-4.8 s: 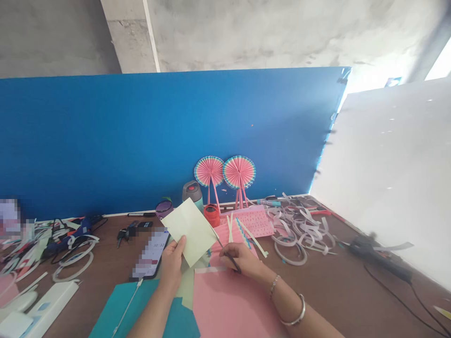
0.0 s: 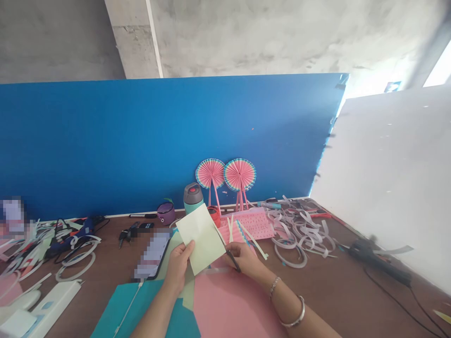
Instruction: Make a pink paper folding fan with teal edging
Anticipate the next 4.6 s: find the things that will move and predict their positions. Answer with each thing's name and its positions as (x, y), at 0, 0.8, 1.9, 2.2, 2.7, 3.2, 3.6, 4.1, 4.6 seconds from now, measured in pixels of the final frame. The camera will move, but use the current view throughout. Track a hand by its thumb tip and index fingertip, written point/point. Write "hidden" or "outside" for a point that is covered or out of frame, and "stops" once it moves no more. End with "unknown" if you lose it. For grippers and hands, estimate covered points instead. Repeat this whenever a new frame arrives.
pale green paper sheet: (201, 238) (204, 241) (207, 243) (208, 245) (209, 246) (210, 246) stops
left hand: (197, 241)/(200, 240) (199, 242)/(205, 242) (201, 243)/(207, 244) (204, 244)/(210, 247) (204, 244)/(210, 247) (204, 245)/(210, 248) stops

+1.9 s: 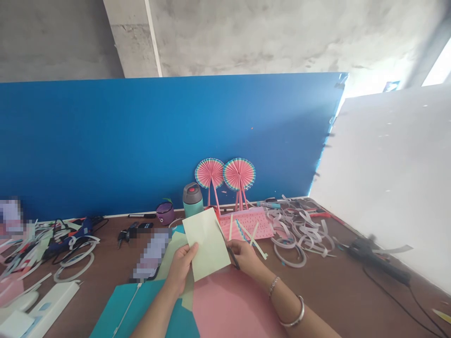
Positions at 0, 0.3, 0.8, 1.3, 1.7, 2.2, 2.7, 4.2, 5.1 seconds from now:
pale green paper sheet: (206, 243) (208, 245) (208, 245) (209, 246) (211, 248) (211, 248) (211, 248) (210, 249) (197, 248)
left hand: (200, 242)/(206, 244) (203, 243)/(209, 247) (203, 243)/(209, 246) (204, 244)/(210, 248) (206, 246)/(211, 249) (205, 246)/(211, 249) (205, 247)/(212, 250) (204, 245)/(209, 246) (190, 249)/(187, 254)
right hand: (224, 257)/(222, 254) (224, 255)/(222, 254) (226, 257)/(223, 254) (226, 256)/(223, 253) (227, 256)/(222, 251) (228, 256)/(223, 250) (226, 255)/(223, 251) (226, 248)/(225, 248) (227, 244)/(228, 246)

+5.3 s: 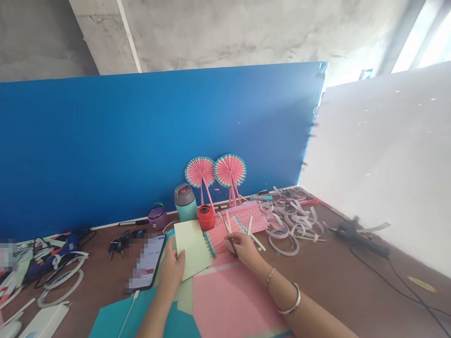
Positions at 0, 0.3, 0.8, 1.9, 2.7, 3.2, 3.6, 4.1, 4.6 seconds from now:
pale green paper sheet: (192, 248) (192, 248) (195, 251) (198, 255) stops
small teal paper piece: (171, 234) (171, 234) (171, 234) (171, 234) (178, 235) (178, 235) (179, 235) (161, 229) (161, 232)
left hand: (182, 249)/(173, 238) (182, 252)/(175, 237) (187, 252)/(181, 236) (189, 250)/(180, 238) (187, 249)/(178, 240) (187, 248)/(181, 244) (187, 248)/(181, 244) (166, 242)/(159, 229) (166, 242)/(150, 234)

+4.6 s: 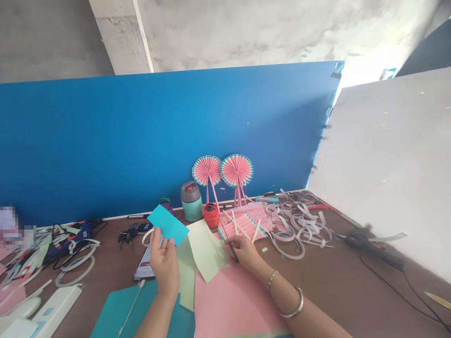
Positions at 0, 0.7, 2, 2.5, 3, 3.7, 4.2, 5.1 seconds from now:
dark-handled scissors: (230, 244) (229, 246) (225, 250) (224, 257) stops
small teal paper piece: (168, 225) hidden (206, 242) (191, 232) (193, 232) (204, 248) (202, 249) (200, 244)
right hand: (223, 248)/(224, 249) (221, 247)/(223, 252) (221, 260)/(223, 260) (220, 268)/(218, 268) stops

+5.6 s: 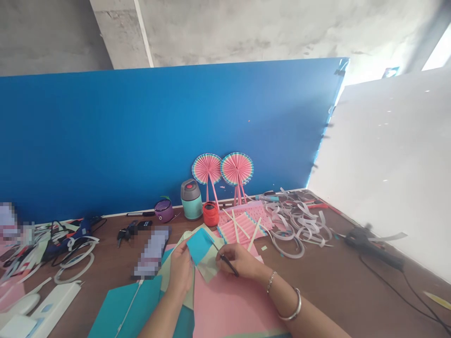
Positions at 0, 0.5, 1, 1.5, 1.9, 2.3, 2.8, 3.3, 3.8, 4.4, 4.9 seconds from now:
small teal paper piece: (199, 245) (198, 237) (194, 234) (198, 241) (197, 242) (192, 237) (197, 240) (200, 241) stops
left hand: (201, 241)/(200, 234) (196, 237)/(191, 251) (195, 237)/(189, 250) (197, 239)/(196, 244) (195, 237)/(193, 242) (193, 236)/(195, 244) (199, 239)/(201, 247) (202, 239)/(207, 245) (202, 240)/(207, 244) (203, 239)/(205, 246) (197, 237)/(198, 246)

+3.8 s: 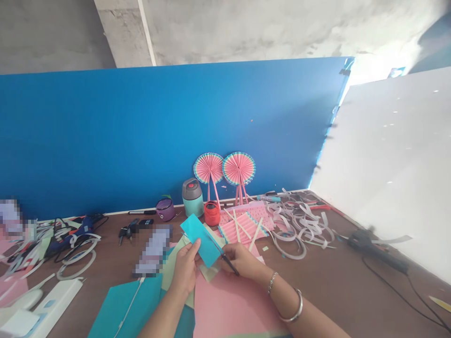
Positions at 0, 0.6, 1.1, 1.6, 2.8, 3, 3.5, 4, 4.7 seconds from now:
small teal paper piece: (202, 240) (202, 240) (201, 242) (199, 238) (210, 251) (210, 251) (211, 251) (211, 251) (213, 255)
left hand: (203, 239)/(208, 244) (204, 239)/(206, 246) (198, 237)/(199, 245) (201, 238)/(201, 249) (206, 241)/(209, 250) (207, 241)/(210, 251) (207, 240)/(211, 248) (207, 240)/(211, 248) (210, 242)/(214, 252)

